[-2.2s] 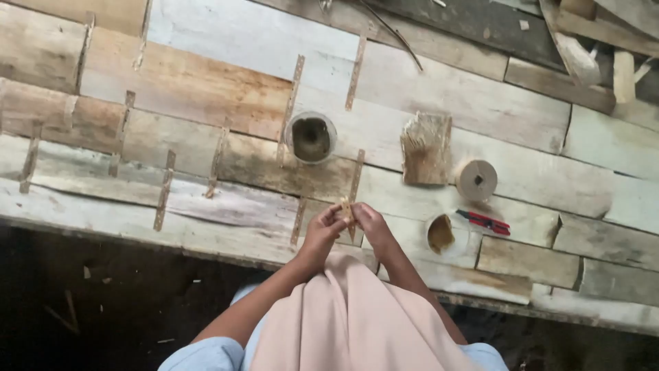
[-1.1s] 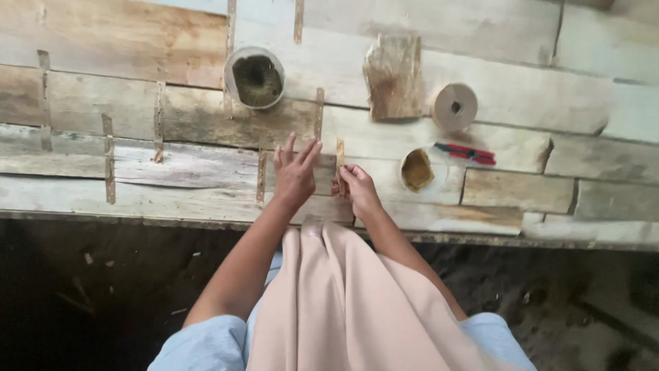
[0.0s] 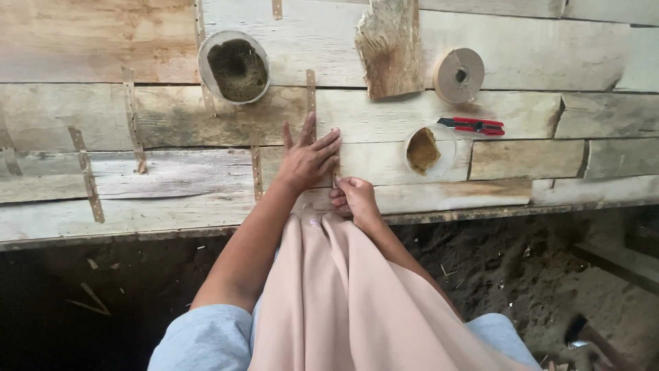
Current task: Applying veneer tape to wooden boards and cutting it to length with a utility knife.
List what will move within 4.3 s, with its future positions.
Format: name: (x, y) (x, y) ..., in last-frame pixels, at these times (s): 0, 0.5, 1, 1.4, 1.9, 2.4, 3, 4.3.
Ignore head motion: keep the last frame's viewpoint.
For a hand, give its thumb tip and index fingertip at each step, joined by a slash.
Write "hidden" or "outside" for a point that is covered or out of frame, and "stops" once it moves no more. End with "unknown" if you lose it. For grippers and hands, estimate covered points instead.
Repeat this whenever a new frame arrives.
short perforated tape strip: (336, 173) (334, 171) (338, 159) (337, 158) (334, 159) (333, 158) (322, 167) (322, 167)
roll of brown veneer tape: (460, 75) (460, 75) (460, 75) (460, 75) (460, 75) (460, 75) (460, 75) (471, 133)
clear cup with yellow sponge: (429, 150) (429, 150) (429, 150) (429, 150) (429, 150) (429, 150) (428, 159) (533, 213)
left hand: (335, 157)/(341, 139) (337, 158)/(339, 136) (336, 168)/(334, 122) (339, 166)/(332, 119) (337, 160)/(338, 130) (341, 165)/(340, 130) (409, 162)/(405, 144) (479, 145)/(485, 137)
right hand: (338, 179)/(337, 186) (336, 178)/(335, 190) (335, 148)/(356, 125) (332, 114)/(359, 113) (335, 170)/(357, 141) (336, 181)/(356, 153) (452, 155)/(467, 143) (469, 178)/(486, 155)

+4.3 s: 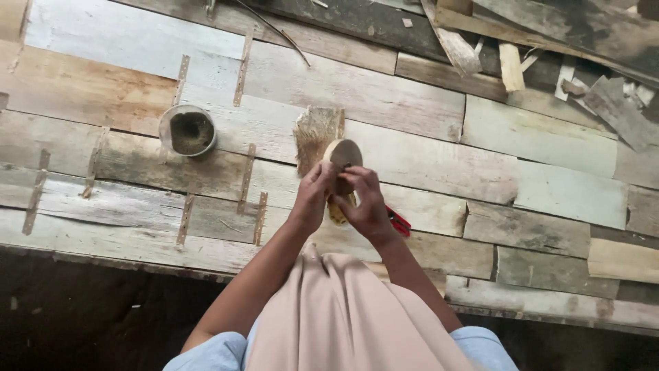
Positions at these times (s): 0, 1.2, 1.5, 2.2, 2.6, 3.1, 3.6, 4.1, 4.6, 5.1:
roll of brown veneer tape: (343, 165) (314, 184) (280, 164) (292, 176) (256, 172) (292, 179) (283, 178) (228, 162) (171, 162) (160, 159)
long perforated tape strip: hidden hidden (340, 200) (314, 213) (324, 200) (313, 214) (300, 214) (290, 222) (193, 188) (180, 180)
left hand: (333, 166)/(342, 162) (268, 185)/(295, 173) (225, 170)/(254, 156) (246, 180)/(276, 169) (209, 180)/(241, 162) (265, 182)/(281, 167) (262, 176)/(263, 156) (246, 173)/(214, 147) (185, 174)/(167, 152) (174, 158)/(153, 148)
right hand: (331, 197)/(339, 174) (362, 213)/(362, 207) (379, 207)/(380, 201) (320, 219)/(322, 213) (355, 221)/(361, 206) (305, 220)/(309, 211) (298, 217)/(298, 215) (270, 201)/(273, 201) (203, 193)/(211, 191) (189, 189)/(198, 187)

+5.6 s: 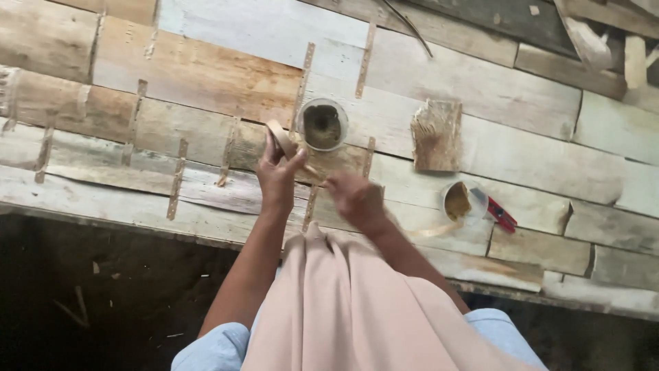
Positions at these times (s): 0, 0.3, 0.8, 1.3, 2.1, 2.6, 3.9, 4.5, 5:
roll of brown veneer tape: (281, 140) (293, 144) (343, 153) stops
long perforated tape strip: (422, 232) (418, 205) (453, 194) (455, 181) (421, 201) (458, 211) (442, 225) (408, 232) (404, 229)
left hand: (307, 152)/(268, 129) (314, 163)/(304, 151) (385, 202)/(374, 171) (428, 197)/(426, 206) (421, 188)/(422, 200) (449, 215)/(457, 222) (363, 222)/(366, 209) (368, 234)/(372, 215) (386, 234)/(375, 215)
right hand: (327, 184)/(331, 184) (430, 161)/(426, 160) (476, 156)/(483, 147) (496, 151)/(507, 135) (427, 213)/(414, 183) (441, 204)/(425, 182) (427, 208)/(417, 202) (380, 216)/(382, 217) (381, 214)/(386, 216)

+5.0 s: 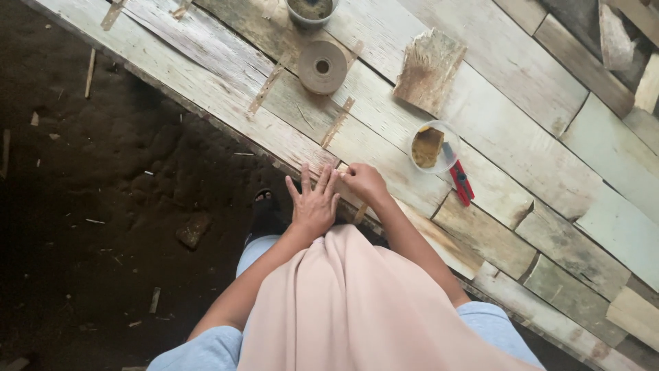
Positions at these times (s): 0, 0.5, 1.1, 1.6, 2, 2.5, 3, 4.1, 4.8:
long perforated tape strip: (358, 201) (355, 197) (351, 205) (360, 203) (354, 199) (340, 191) (335, 204) (345, 205) (359, 213)
left hand: (337, 196)/(335, 173) (341, 194)/(337, 172) (338, 192)/(336, 171) (341, 193)/(341, 174) (351, 182)/(342, 167) (338, 170)/(335, 167) (325, 195)/(340, 171) (334, 199)/(345, 183) (338, 208)/(344, 191)
right hand: (342, 177)/(347, 182) (346, 177)/(348, 181) (345, 159)/(354, 170) (355, 158)/(359, 167) (341, 160)/(349, 159) (339, 180)/(340, 184) (338, 181)/(340, 186) (347, 194)/(347, 197) (359, 202)/(369, 190)

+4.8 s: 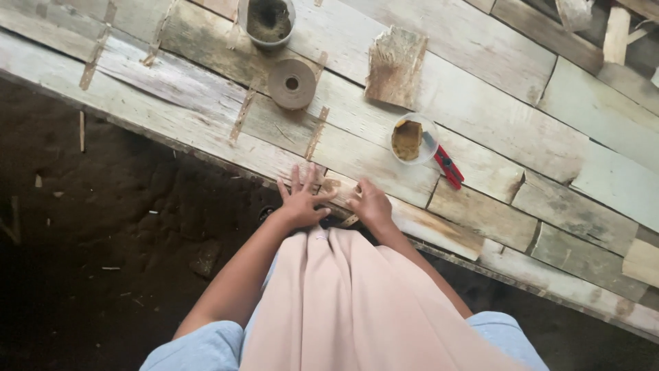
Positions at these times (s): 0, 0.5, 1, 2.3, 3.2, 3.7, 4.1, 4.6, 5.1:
long perforated tape strip: (351, 214) (347, 189) (342, 184) (360, 192) (449, 170) (419, 156) (401, 183) (482, 213) (484, 212)
red utility knife: (445, 163) (445, 163) (445, 163) (445, 163) (445, 163) (445, 163) (445, 163) (467, 185) (517, 163)
left hand: (329, 213)/(333, 196) (356, 147)/(359, 127) (350, 148)/(355, 126) (346, 156)/(357, 133) (406, 196)/(403, 202) (394, 174)/(391, 181) (445, 168)/(439, 181) (501, 210)/(497, 208) (486, 229)/(485, 219)
right hand: (349, 204)/(357, 191) (348, 188)/(353, 179) (340, 191)/(344, 181) (367, 181)/(363, 172) (492, 156)/(502, 140) (404, 198)/(397, 165) (413, 191)/(407, 171) (464, 197)/(479, 186) (500, 187)/(495, 178)

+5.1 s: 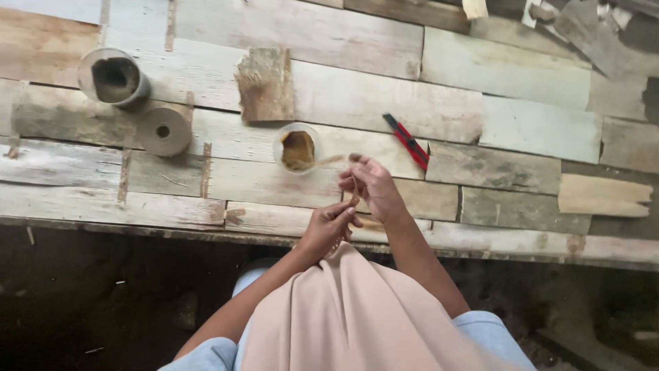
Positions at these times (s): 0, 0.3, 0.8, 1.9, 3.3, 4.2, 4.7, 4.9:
long perforated tape strip: (350, 194) (354, 193) (341, 187) (342, 190) (339, 198) (338, 199) (338, 179) (354, 193)
left hand: (352, 211)/(355, 200) (342, 197)/(353, 178) (342, 156)/(341, 147) (342, 153)/(346, 149) (342, 174)/(346, 156) (343, 195)/(345, 152) (333, 194)/(345, 153) (341, 196)/(342, 150)
right hand: (354, 165)/(355, 156) (353, 174)/(361, 165) (342, 198)/(343, 197) (342, 193)/(340, 199) (338, 191)/(341, 204) (336, 201)/(339, 211) (328, 201)/(332, 204) (371, 157)/(370, 164)

